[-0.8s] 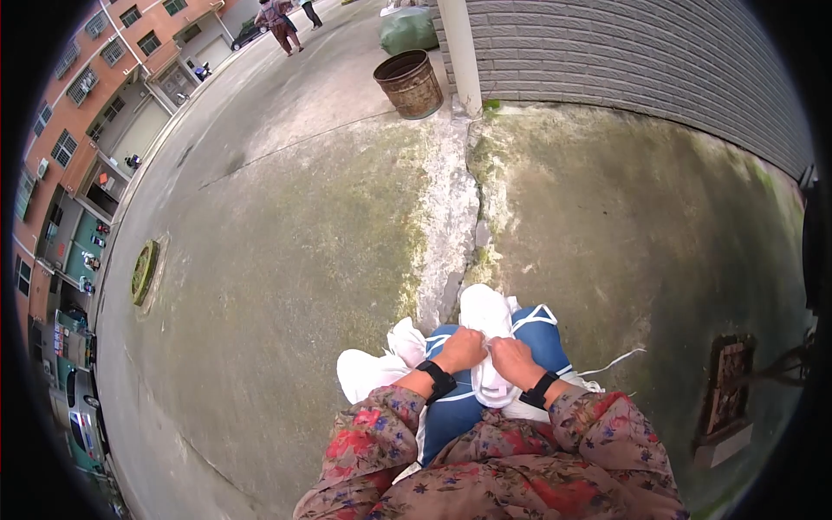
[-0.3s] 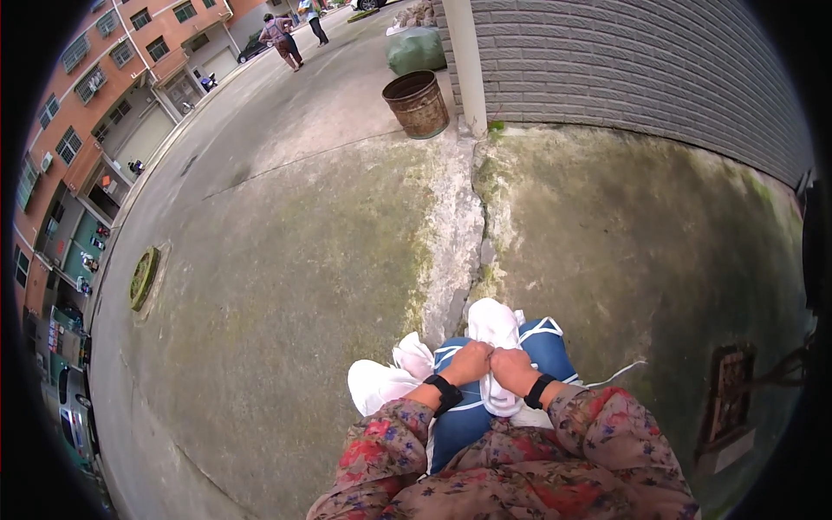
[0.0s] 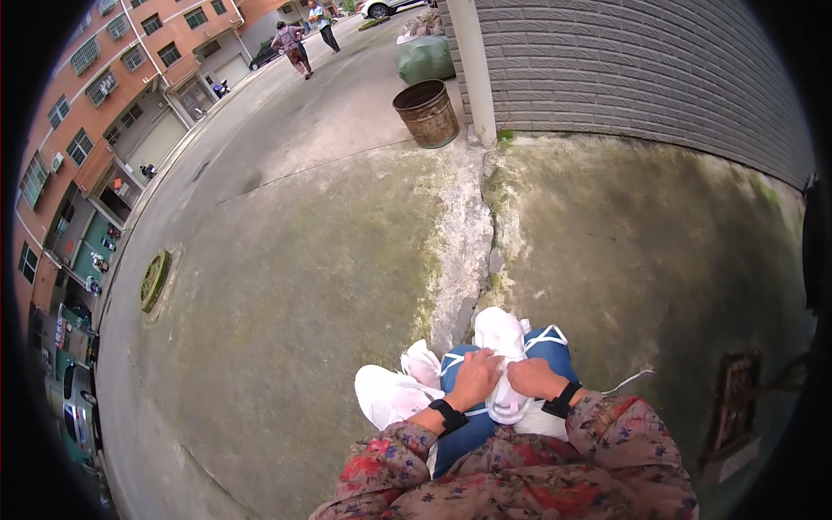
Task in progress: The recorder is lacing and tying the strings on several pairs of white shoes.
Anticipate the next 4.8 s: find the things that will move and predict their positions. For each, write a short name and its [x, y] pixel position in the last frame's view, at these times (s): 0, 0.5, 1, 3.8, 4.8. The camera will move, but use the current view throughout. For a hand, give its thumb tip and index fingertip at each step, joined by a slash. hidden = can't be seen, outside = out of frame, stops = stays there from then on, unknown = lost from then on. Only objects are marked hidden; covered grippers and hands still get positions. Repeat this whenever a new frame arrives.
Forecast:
white shoelace: [504, 365] [547, 341] [512, 354] [537, 353] [515, 352]
left hand: [500, 372]/[501, 360] [572, 381]/[572, 375] [512, 360]/[509, 362] [276, 300]/[277, 309] [483, 365]/[485, 366]
right hand: [512, 375]/[517, 376] [548, 337]/[542, 348] [516, 352]/[508, 348] [788, 202]/[782, 195] [530, 360]/[529, 360]

